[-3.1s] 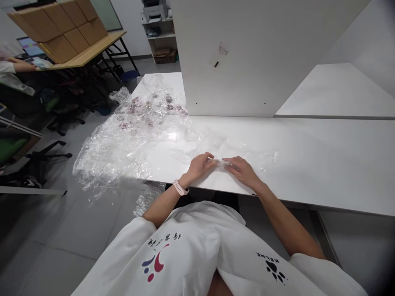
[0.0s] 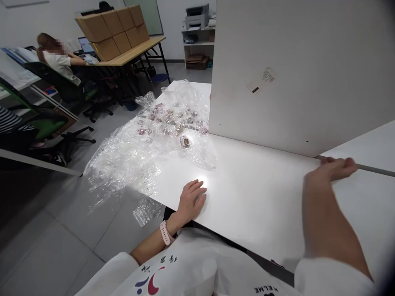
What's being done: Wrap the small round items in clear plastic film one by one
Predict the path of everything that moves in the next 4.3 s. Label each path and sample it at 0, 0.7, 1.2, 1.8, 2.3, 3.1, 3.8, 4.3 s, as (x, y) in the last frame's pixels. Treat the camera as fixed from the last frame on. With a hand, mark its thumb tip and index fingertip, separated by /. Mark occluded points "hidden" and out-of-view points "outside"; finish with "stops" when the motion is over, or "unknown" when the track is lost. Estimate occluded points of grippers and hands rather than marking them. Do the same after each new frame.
clear plastic film sheet: (196, 150) (198, 165) (219, 193) (252, 209) (242, 204) (226, 197) (216, 182) (216, 196)
small dark round item: (185, 142) (188, 151) (191, 167) (198, 195) (154, 175) (205, 206) (201, 191) (203, 200)
small pink round item: hidden hidden hidden hidden (163, 158) (220, 198) (216, 191) (221, 200)
left hand: (204, 192)/(207, 185) (189, 153)/(188, 148) (209, 174)/(204, 166) (216, 186)/(211, 179) (160, 155)/(164, 156) (209, 203)/(216, 194) (198, 178)/(195, 178) (204, 206)/(209, 195)

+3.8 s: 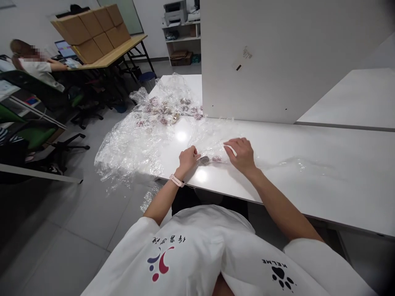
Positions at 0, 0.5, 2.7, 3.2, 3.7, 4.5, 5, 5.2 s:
clear plastic film sheet: (216, 151) (217, 161) hidden hidden hidden hidden hidden hidden
small pink round item: (217, 160) (222, 165) hidden hidden hidden hidden hidden hidden
clear plastic film sheet: hidden hidden hidden hidden (181, 102) (239, 163) (235, 157) (235, 157)
small silvery round item: hidden hidden hidden hidden hidden (173, 137) (183, 133) hidden
left hand: (200, 153)/(197, 153) (208, 173)/(212, 163) (198, 166)/(201, 164) (200, 161)/(204, 160) (186, 109)/(187, 111) (243, 197)/(238, 198) (186, 138)/(189, 137) (188, 121)/(195, 118)
right hand: (222, 149)/(221, 143) (220, 161)/(218, 157) unknown

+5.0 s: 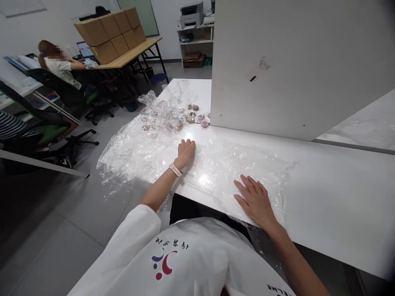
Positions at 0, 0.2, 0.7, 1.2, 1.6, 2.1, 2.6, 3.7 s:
clear plastic film sheet: (241, 174) (241, 174) (241, 174) (241, 174) (244, 181) (235, 174) (234, 177) (231, 178)
small silvery round item: (187, 143) hidden hidden hidden (232, 192) (223, 186) (224, 182) (224, 177)
small pink round item: (205, 124) (205, 124) (202, 118) (220, 153) (242, 193) (231, 188) (232, 184) (234, 180)
left hand: (189, 148)/(193, 147) (194, 130)/(201, 128) (200, 126)/(205, 123) (249, 220)/(256, 193) (227, 211)/(227, 210) (219, 182)/(216, 186) (226, 185)/(224, 176) (212, 186)/(218, 173)
right hand: (236, 195)/(233, 183) (238, 195)/(235, 182) (238, 196)/(234, 182) (291, 210)/(279, 194) (270, 232)/(259, 225) (252, 170)/(247, 162) (230, 183)/(226, 182) (255, 187)/(252, 178)

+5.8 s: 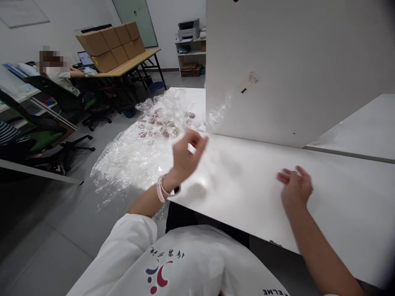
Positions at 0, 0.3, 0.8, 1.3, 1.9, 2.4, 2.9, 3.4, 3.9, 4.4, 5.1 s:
clear plastic film sheet: (207, 127) (237, 190) (257, 196) (254, 176) (254, 173) (254, 173) (248, 175) (240, 183) (227, 179) (230, 174) (224, 189)
small dark round item: hidden hidden hidden hidden hidden hidden (171, 128) (219, 194) (212, 191) (214, 192) (215, 195)
small pink round item: hidden hidden hidden hidden hidden hidden (178, 120) (228, 194) (224, 194) (224, 178) (227, 198)
left hand: (204, 138)/(199, 145) (244, 237)/(234, 236) (257, 241)/(248, 237) (188, 163)/(193, 163) (192, 129)/(193, 130) unknown
right hand: (289, 170)/(280, 167) (271, 190)/(249, 179) (232, 181)/(223, 164) (223, 196)/(220, 181) (221, 193)/(218, 179) (221, 193)/(218, 180) (208, 201)/(204, 184) (239, 233)/(244, 210) (243, 189)/(242, 193) (222, 192)/(223, 173) (233, 189)/(234, 185)

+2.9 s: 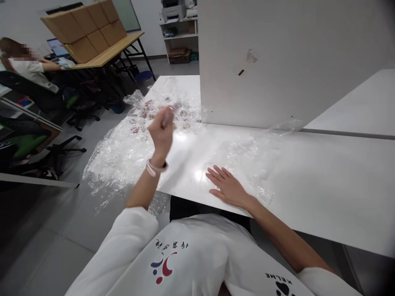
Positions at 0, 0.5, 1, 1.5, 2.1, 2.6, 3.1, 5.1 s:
clear plastic film sheet: (250, 163) (242, 172) (228, 169) (231, 163) (226, 179) (223, 178) (234, 188) hidden
small dark round item: (166, 120) (222, 184) (215, 182) (216, 183) (218, 185) (213, 174) (225, 189) hidden
small pink round item: (173, 110) (231, 184) (227, 184) (225, 168) (230, 187) (224, 183) (228, 197) hidden
left hand: (174, 117)/(175, 109) (220, 217)/(229, 183) (209, 166)/(206, 173) (221, 181)/(225, 164) (215, 177)/(214, 173) (210, 175)/(211, 167) (222, 189)/(224, 184) (204, 153)/(204, 144)
right hand: (210, 192)/(205, 176) (243, 220)/(248, 198) (246, 177)/(244, 181) (224, 182)/(224, 163) (235, 178)/(236, 174) (234, 201)/(231, 193) (234, 195)/(234, 189) (311, 142)/(319, 133)

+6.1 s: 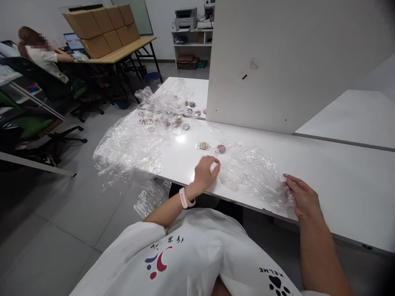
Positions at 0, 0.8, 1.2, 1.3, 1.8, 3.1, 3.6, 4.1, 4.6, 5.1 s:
clear plastic film sheet: (253, 171) (262, 177) (247, 172) (245, 171) (229, 165) (224, 160) (228, 170) (227, 173) (228, 170) (228, 168)
small gold round item: (204, 146) (222, 147) (198, 141) (193, 139) (212, 158) (207, 172) (209, 174) (210, 176) (212, 170) (224, 163)
small pink round item: (221, 149) (230, 149) (193, 132) (187, 129) (218, 156) (215, 174) (221, 177) (222, 178) (224, 173) (231, 172)
left hand: (219, 164)/(222, 163) (231, 154)/(230, 148) (202, 130)/(197, 129) (197, 126)/(191, 125) (218, 159)/(223, 152) (210, 191)/(212, 166) (209, 172)/(208, 168) (202, 170)/(202, 171) (201, 173)/(204, 163) (216, 159)/(221, 156)
right hand: (283, 178)/(284, 176) (296, 179)/(293, 174) unknown

